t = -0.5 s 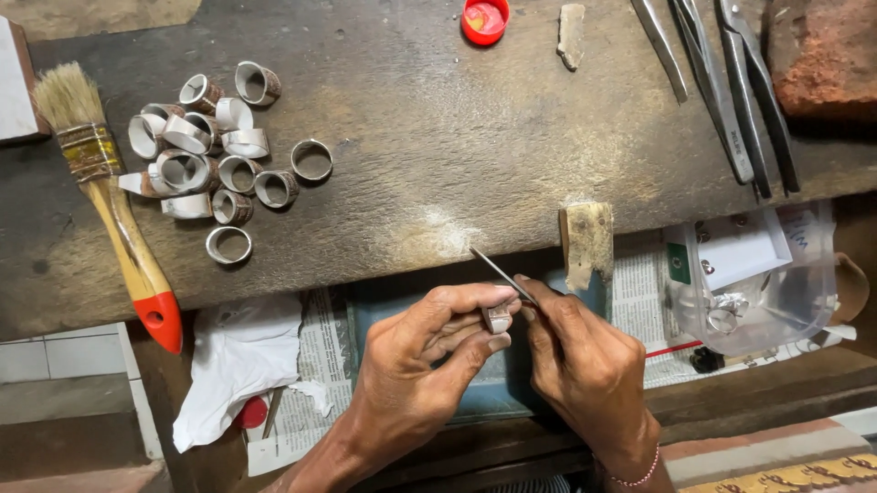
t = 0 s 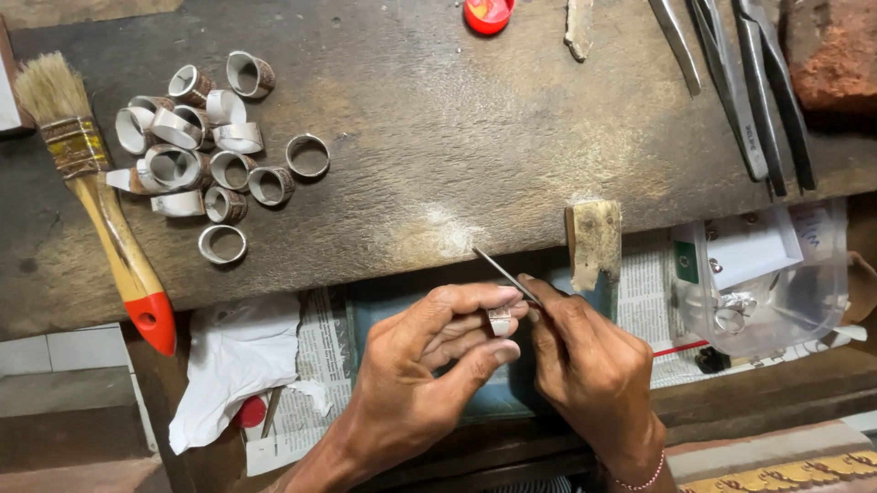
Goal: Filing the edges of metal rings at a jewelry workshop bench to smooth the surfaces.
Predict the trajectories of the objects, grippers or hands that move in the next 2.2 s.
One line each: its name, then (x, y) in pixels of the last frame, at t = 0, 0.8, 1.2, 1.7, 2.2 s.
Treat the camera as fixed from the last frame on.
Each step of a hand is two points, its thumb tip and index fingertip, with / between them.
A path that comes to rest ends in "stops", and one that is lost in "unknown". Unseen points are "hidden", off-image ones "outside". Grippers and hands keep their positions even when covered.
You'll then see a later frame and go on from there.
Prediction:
wide metal ring: (500, 320) (474, 312) (471, 309) (474, 313) (483, 317)
left hand: (511, 353)/(508, 300) (436, 297)/(499, 293) (425, 322)/(487, 302) (431, 314)/(498, 293) (484, 342)/(505, 295)
right hand: (535, 311)/(526, 281) (531, 313)/(522, 288) (539, 316)/(533, 288) (537, 312)/(521, 285) (536, 314)/(523, 309)

